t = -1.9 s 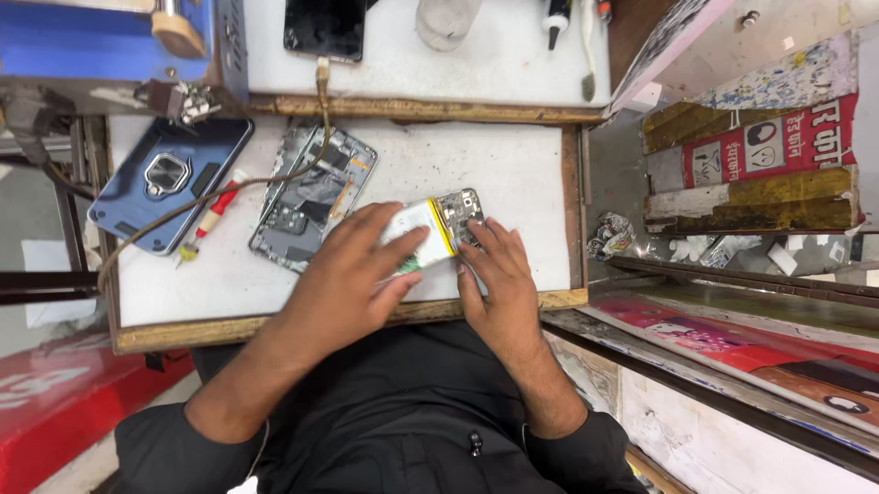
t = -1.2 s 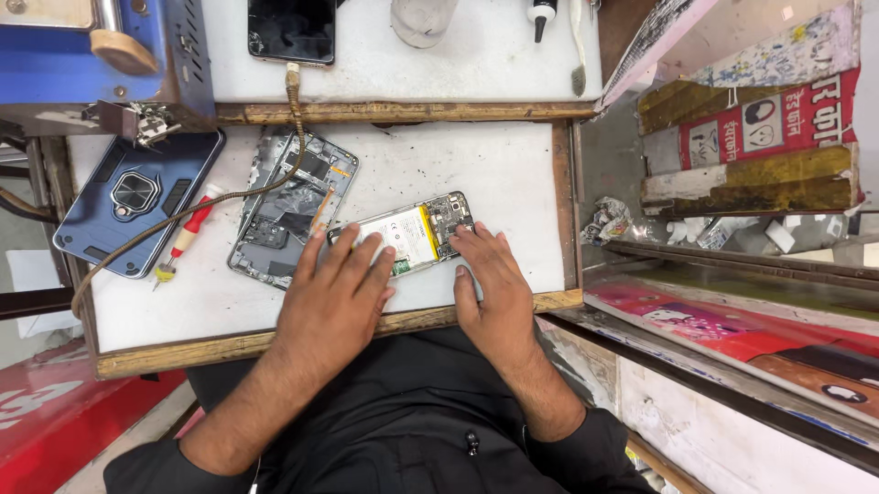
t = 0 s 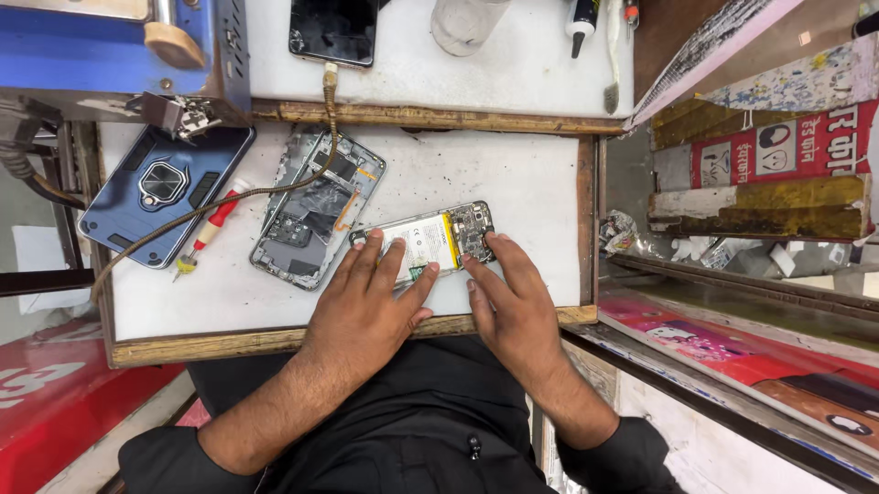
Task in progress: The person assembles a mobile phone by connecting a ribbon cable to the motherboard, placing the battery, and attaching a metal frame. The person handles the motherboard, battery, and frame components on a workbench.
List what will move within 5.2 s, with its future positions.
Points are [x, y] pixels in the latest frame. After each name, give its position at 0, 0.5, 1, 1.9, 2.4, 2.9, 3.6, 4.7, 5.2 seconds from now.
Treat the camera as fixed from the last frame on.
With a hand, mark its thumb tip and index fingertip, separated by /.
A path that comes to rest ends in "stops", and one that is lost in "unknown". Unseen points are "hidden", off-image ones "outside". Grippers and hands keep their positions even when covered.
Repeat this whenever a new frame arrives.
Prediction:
left hand: [430, 318]/[432, 267] [432, 315]/[436, 269] [452, 317]/[462, 267] [432, 321]/[453, 290] [446, 323]/[463, 291] [446, 327]/[465, 295] [442, 324]/[459, 291] [449, 335]/[467, 300] [461, 337]/[467, 298]
right hand: [474, 287]/[469, 259] [475, 291]/[469, 263] [505, 283]/[497, 258] [503, 297]/[489, 269] [501, 294]/[496, 273] [492, 282]/[494, 272] [490, 282]/[489, 272] [501, 294]/[493, 285] [499, 295]/[492, 286]

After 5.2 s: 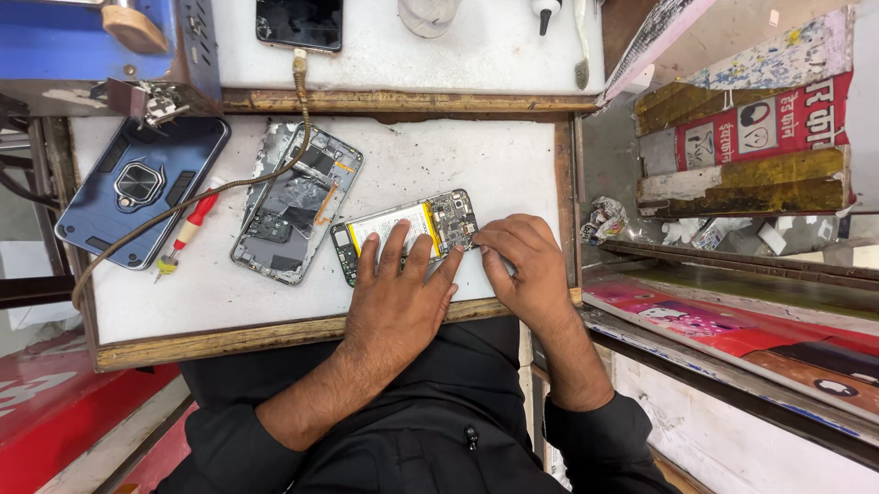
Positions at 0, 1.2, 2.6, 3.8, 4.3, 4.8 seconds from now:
left hand: [453, 290]/[457, 249] [455, 283]/[465, 242] [487, 280]/[506, 237] [479, 277]/[485, 227] [471, 261]/[483, 213] [472, 252]/[485, 204]
right hand: [489, 246]/[480, 236] [486, 241]/[485, 230] [526, 224]/[529, 213] [517, 215]/[516, 205] [516, 215]/[509, 200] [507, 213]/[509, 194]

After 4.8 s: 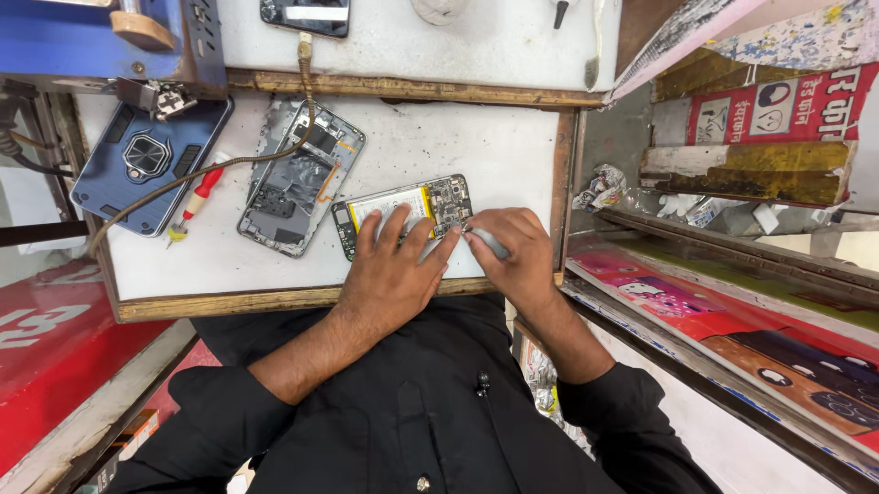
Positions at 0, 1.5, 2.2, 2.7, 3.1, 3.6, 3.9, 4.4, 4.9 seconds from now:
metal phone frame: [301, 180] [301, 180] [318, 186] [388, 200] [434, 168] [422, 134] [411, 146] [343, 175] [285, 174]
left hand: [439, 267]/[452, 233] [259, 264]/[225, 227] [301, 263]/[263, 196] [341, 273]/[324, 195] [329, 234]/[281, 162] [375, 261]/[366, 209] [382, 268]/[383, 216] [298, 213]/[275, 184] [221, 239]/[194, 226]
right hand: [472, 235]/[474, 222] [478, 243]/[479, 223] [453, 275]/[444, 252] [450, 242]/[469, 192] [488, 180]/[482, 163] [467, 130]/[462, 111] [466, 142]/[463, 111] [409, 175]/[393, 136] [334, 176]/[317, 137]

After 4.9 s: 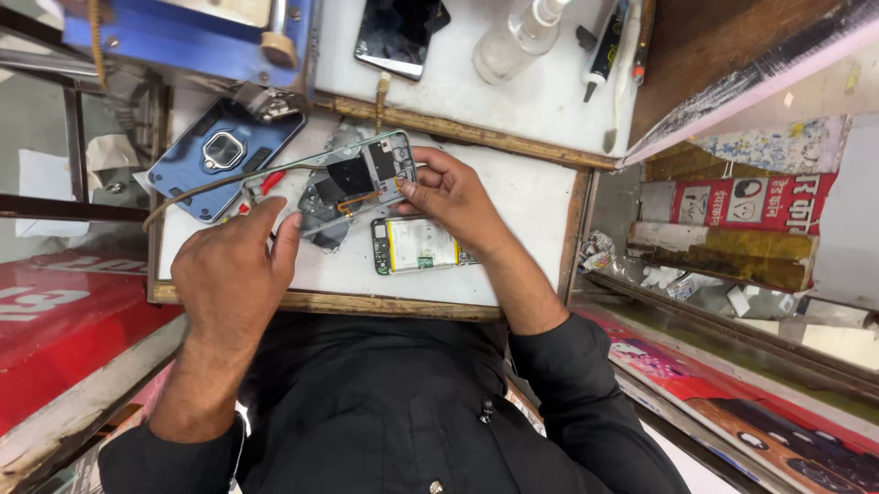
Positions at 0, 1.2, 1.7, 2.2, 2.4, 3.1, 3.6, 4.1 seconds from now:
metal phone frame: [334, 184] [323, 201] [414, 245] [416, 225] [423, 224] [395, 159] [316, 80] outside
left hand: [298, 221]/[278, 206] [253, 255]/[259, 227] [346, 282]/[337, 273] [349, 253]/[338, 204] [356, 246]/[353, 197] [326, 204]/[359, 181] [217, 46]/outside [352, 243]/[325, 191]
right hand: [401, 185]/[390, 151] [382, 186]/[379, 167] [486, 229]/[484, 222] [500, 219]/[503, 182] [493, 228]/[499, 191] [508, 210]/[512, 167] [524, 232]/[525, 207] [508, 232]/[507, 210]

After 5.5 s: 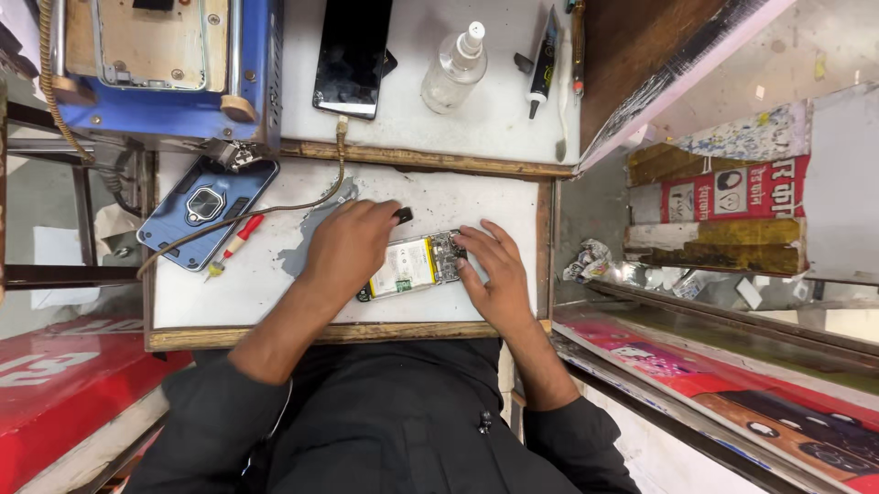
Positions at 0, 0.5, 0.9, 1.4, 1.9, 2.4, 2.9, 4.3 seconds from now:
opened phone with battery and motherboard: [409, 265] [412, 260] [410, 265] [450, 249] stops
clear back panel with grey sheet: [315, 225] [315, 225] [329, 229] [339, 220] [334, 224] [348, 216] [381, 222] [380, 227]
left hand: [387, 224]/[391, 207] [239, 216]/[261, 186] [326, 280]/[299, 223] [336, 261]/[332, 208] [322, 268]/[333, 227] [319, 245]/[321, 222] [351, 248]/[361, 235] [332, 227]/[345, 227]
right hand: [462, 264]/[458, 239] [443, 276]/[449, 230] [439, 288]/[455, 252] [449, 293]/[461, 265] [458, 292]/[464, 265] [461, 289]/[463, 254] [398, 245]/[400, 235] [392, 215]/[386, 212]

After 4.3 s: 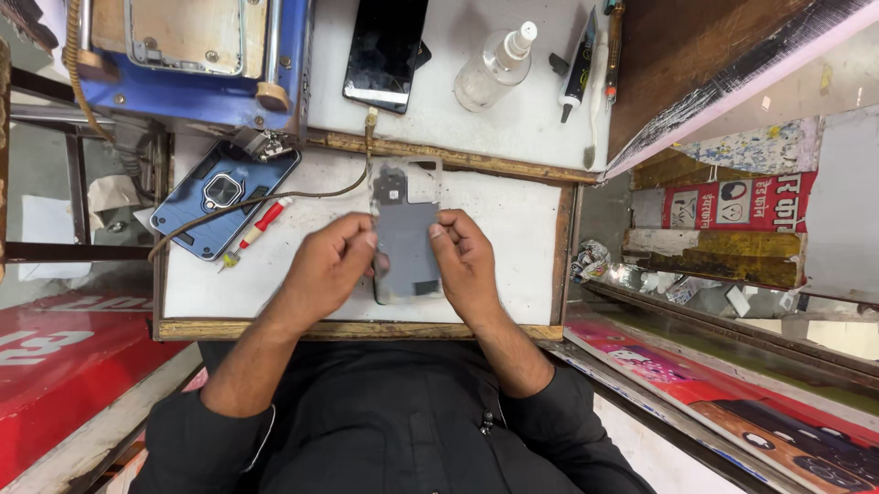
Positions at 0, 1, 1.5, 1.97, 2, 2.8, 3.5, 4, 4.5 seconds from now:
clear back panel with grey sheet: [407, 231] [436, 245] [438, 253] [432, 265] [431, 266] [426, 270] [414, 280] [415, 269] [410, 270]
left hand: [373, 236]/[384, 235] [399, 262]/[409, 261] [405, 265]/[414, 261] [402, 261]/[406, 277] [403, 263]/[408, 277] [391, 285]/[400, 270] [384, 271]/[391, 287] [378, 282]/[390, 276] [379, 273]/[388, 276]
right hand: [433, 225]/[426, 222] [438, 248]/[432, 254] [446, 254]/[435, 254] [437, 268]/[427, 271] [439, 269]/[426, 267] [432, 270]/[426, 279] [423, 286]/[416, 285] [422, 271]/[411, 274] [423, 269]/[411, 270]

